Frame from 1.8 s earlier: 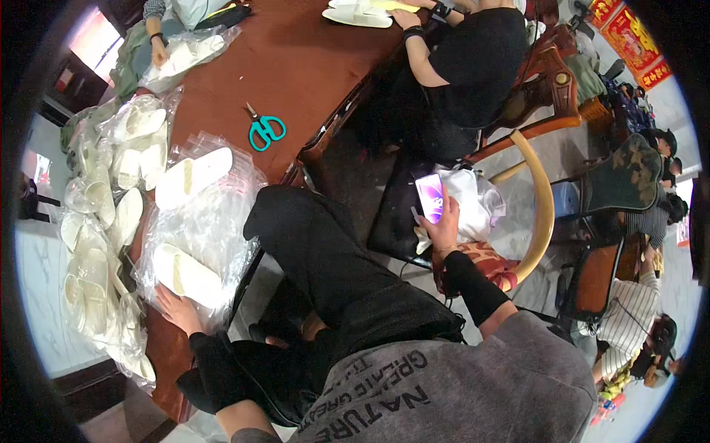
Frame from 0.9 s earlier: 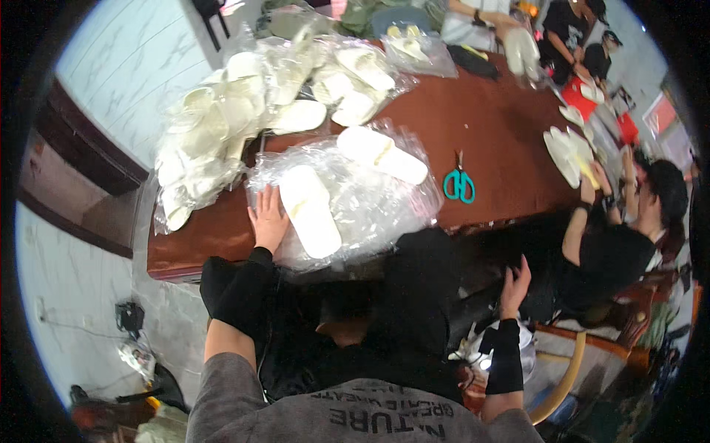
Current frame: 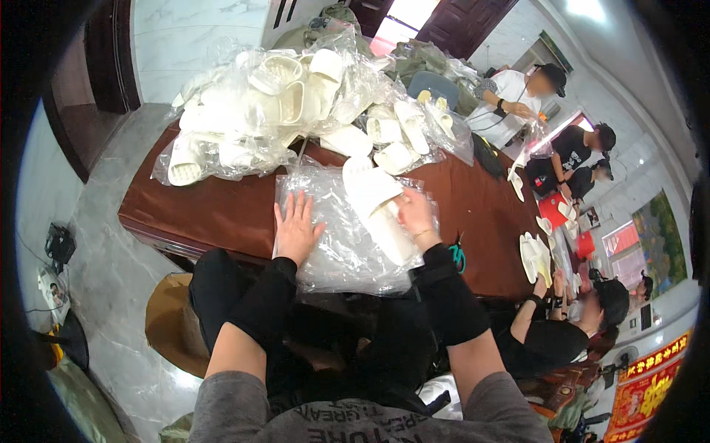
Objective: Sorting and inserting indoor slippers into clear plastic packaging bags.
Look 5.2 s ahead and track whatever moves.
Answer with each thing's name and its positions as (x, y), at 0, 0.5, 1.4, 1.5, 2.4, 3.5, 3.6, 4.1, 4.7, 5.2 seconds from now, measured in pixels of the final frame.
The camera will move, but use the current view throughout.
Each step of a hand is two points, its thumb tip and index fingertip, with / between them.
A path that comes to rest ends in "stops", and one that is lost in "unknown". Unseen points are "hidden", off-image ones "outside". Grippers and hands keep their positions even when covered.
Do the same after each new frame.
teal-handled scissors: (457, 254) (457, 254) (457, 254) (457, 254) (457, 254) (452, 259) (460, 259) (397, 253) (371, 259) (451, 257)
white slipper: (379, 210) (390, 237) (362, 252) stops
white slipper: (405, 208) (405, 208) (370, 208) (361, 216) (366, 215) (361, 216) stops
thin clear plastic strip: hidden hidden hidden hidden hidden hidden hidden (338, 230) (339, 228) (160, 231)
left hand: (320, 225)/(308, 197) (326, 222)/(313, 196) (322, 225)/(312, 197) (322, 224)/(314, 196) (333, 245)/(334, 222) (315, 241)/(327, 233) (327, 235)/(331, 232) (328, 224)/(330, 221) (327, 215)/(329, 213) (153, 261)/(155, 257)
right hand: (389, 196)/(387, 197) (403, 220)/(406, 217) (383, 232)/(380, 219) (373, 239)/(370, 226) (379, 232)/(374, 222) (447, 259)/(458, 253) (455, 256)/(460, 254) (392, 265)/(393, 233) (376, 261)/(373, 240) (445, 249)/(451, 243)

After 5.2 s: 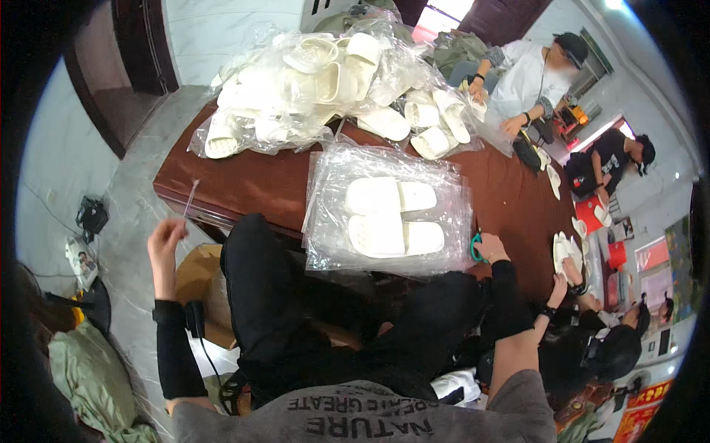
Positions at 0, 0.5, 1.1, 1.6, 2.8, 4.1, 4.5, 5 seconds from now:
white slipper: (395, 236) (392, 237) (431, 229) (430, 202) (516, 212) stops
white slipper: (390, 196) (390, 196) (390, 196) (375, 197) (515, 218) stops
white slipper: (453, 115) (453, 115) (453, 115) (453, 115) (453, 115) (456, 134) (440, 188) (417, 182)
white slipper: (433, 142) (433, 142) (433, 142) (433, 142) (433, 142) (419, 122) (416, 221) (397, 215)
clear plastic bag: (439, 126) (439, 126) (439, 126) (439, 126) (439, 126) (446, 130) (430, 207) (409, 199)
left hand: (180, 228)/(183, 225) (343, 216)/(348, 197) (361, 214)/(360, 193) (355, 210)/(346, 185) (359, 218)/(356, 196) (368, 218)/(366, 200) (361, 220)/(359, 203) (357, 216)/(352, 199)
right hand: (472, 236)/(478, 231) (391, 229)/(400, 230) (439, 229)/(441, 226) (434, 218)/(430, 213) (474, 177)/(472, 174) (494, 143)/(490, 142) (446, 241)/(438, 243) (456, 208)/(450, 207)

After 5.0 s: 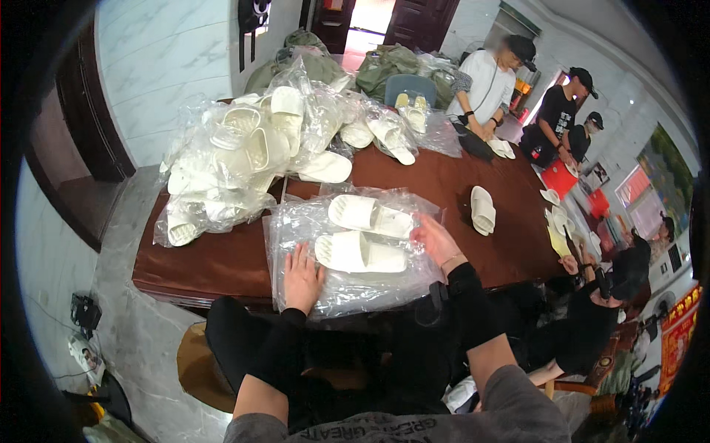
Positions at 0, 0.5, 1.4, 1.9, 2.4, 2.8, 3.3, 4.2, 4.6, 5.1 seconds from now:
white slipper: (372, 217) (367, 213) (365, 240) (358, 232) (376, 231) (441, 208) (529, 209) (505, 239) stops
white slipper: (361, 254) (360, 252) (356, 281) (349, 274) (356, 277) (406, 248) (492, 200) (471, 227) stops
clear plastic bag: (368, 235) (368, 234) (362, 260) (358, 254) (353, 256) (357, 256) (361, 250) (352, 250) (359, 256) (371, 255)
left hand: (322, 266)/(313, 251) (323, 268)/(315, 249) (317, 261)/(313, 241) (318, 250)/(317, 228) (303, 262)/(310, 243) (309, 261)/(314, 242) (301, 260)/(306, 241) (287, 236)/(284, 226) (313, 269)/(304, 243) (315, 274)/(305, 246)
right hand: (416, 231)/(410, 231) (404, 232)/(391, 226) (360, 261)/(359, 263) (351, 256)/(352, 252) (372, 253)/(373, 248) (431, 234)/(433, 238) (502, 194)/(517, 180) (417, 244)/(422, 218) (423, 244)/(433, 229) (442, 272)/(440, 266)

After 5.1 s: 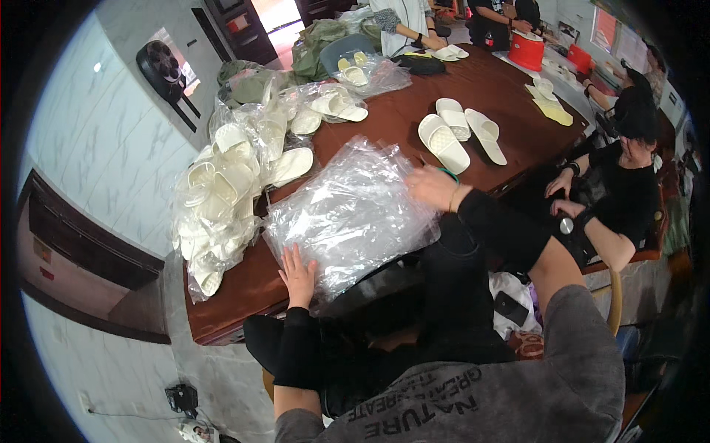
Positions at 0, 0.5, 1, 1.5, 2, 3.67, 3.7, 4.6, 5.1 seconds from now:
white slipper: hidden hidden hidden hidden (203, 183) (198, 186) (199, 186) (319, 196) (319, 196)
white slipper: hidden hidden hidden hidden (231, 185) (218, 204) (216, 199) (348, 215) (348, 215)
clear plastic bag: (353, 219) (353, 219) (353, 219) (348, 221) (345, 221) (332, 224) (332, 224) hidden hidden
clear plastic bag: hidden hidden hidden hidden (218, 186) (207, 199) (207, 195) (329, 219) (339, 210)
left hand: (316, 261)/(295, 242) (315, 263)/(291, 245) (316, 262)/(293, 245) (307, 255)/(289, 240) (279, 218)/(277, 215) (194, 207)/(183, 196) (193, 203)/(182, 194) (299, 241)/(289, 228) (304, 242)/(294, 230)
right hand: (419, 200)/(415, 195) (464, 96)/(464, 95) (424, 157)/(419, 147) (415, 217)/(415, 217) (403, 207)/(403, 206) (358, 232)/(349, 210) (358, 232)/(350, 210) (367, 228)/(363, 208) (373, 178)/(379, 169)

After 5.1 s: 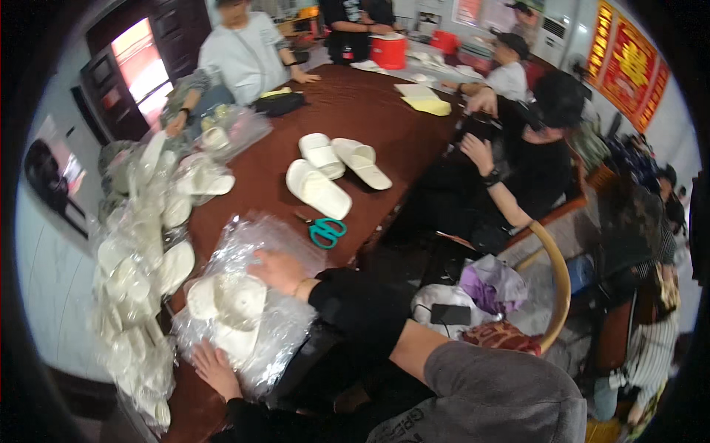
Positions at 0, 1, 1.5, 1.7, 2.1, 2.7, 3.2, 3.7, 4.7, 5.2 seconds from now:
white slipper: (213, 296) (213, 296) (213, 296) (213, 296) (221, 298) (210, 293) (228, 344) (238, 315) (297, 258) (313, 149)
white slipper: (240, 316) (240, 316) (240, 316) (240, 316) (249, 329) (238, 317) (264, 348) (270, 327) (297, 297) (363, 136)
clear plastic bag: (236, 310) (243, 308) (235, 313) (239, 314) (239, 322) (232, 314) (249, 348) (251, 332) (241, 316) (248, 304)
left hand: (220, 347)/(205, 337) (221, 348)/(205, 338) (218, 350)/(202, 341) (219, 350)/(203, 340) (220, 348)/(204, 338) (199, 361)/(191, 353) (194, 361)/(191, 351) (215, 346)/(202, 334) stops
right hand: (257, 262)/(259, 249) (287, 267)/(288, 264) (261, 277)/(252, 266) (258, 288)/(258, 283) (241, 317)/(230, 310) (230, 293)/(224, 297) (246, 330)/(238, 334) (251, 313)/(245, 318) (282, 278)/(282, 276) (300, 174)/(301, 173)

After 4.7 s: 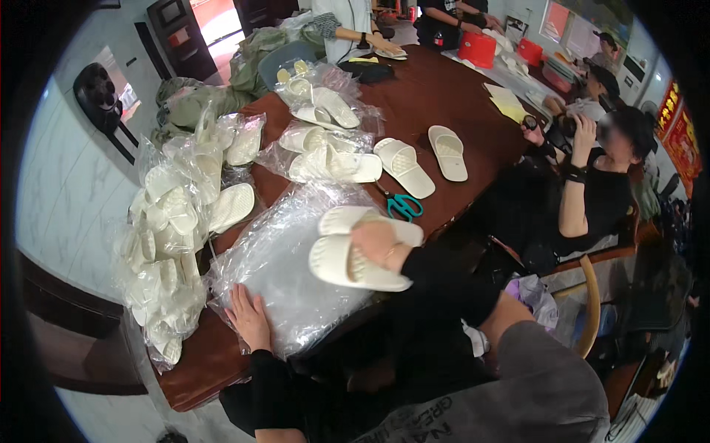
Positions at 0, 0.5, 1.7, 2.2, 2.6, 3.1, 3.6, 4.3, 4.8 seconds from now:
white slipper: (366, 226) (405, 122) stops
white slipper: (357, 265) (459, 124) stops
pair of white slippers: (330, 156) (330, 156) (330, 156) (314, 148) (295, 126) (295, 273) (288, 270) (298, 266) (353, 232)
clear plastic bag: (297, 271) (308, 261) (308, 261) (308, 261) (308, 261) hidden hidden hidden hidden
clear plastic bag: (319, 154) (319, 154) (319, 154) (311, 152) (305, 125) (301, 276) (292, 274) (292, 277) (300, 266)
right hand: (354, 242)/(354, 240) (393, 143)/(394, 142) (341, 134)/(332, 136) (317, 137)/(310, 135) (308, 94)/(296, 91) (317, 256)/(303, 252) (281, 270)/(288, 262) (286, 279)/(290, 270) (342, 224)/(346, 217)

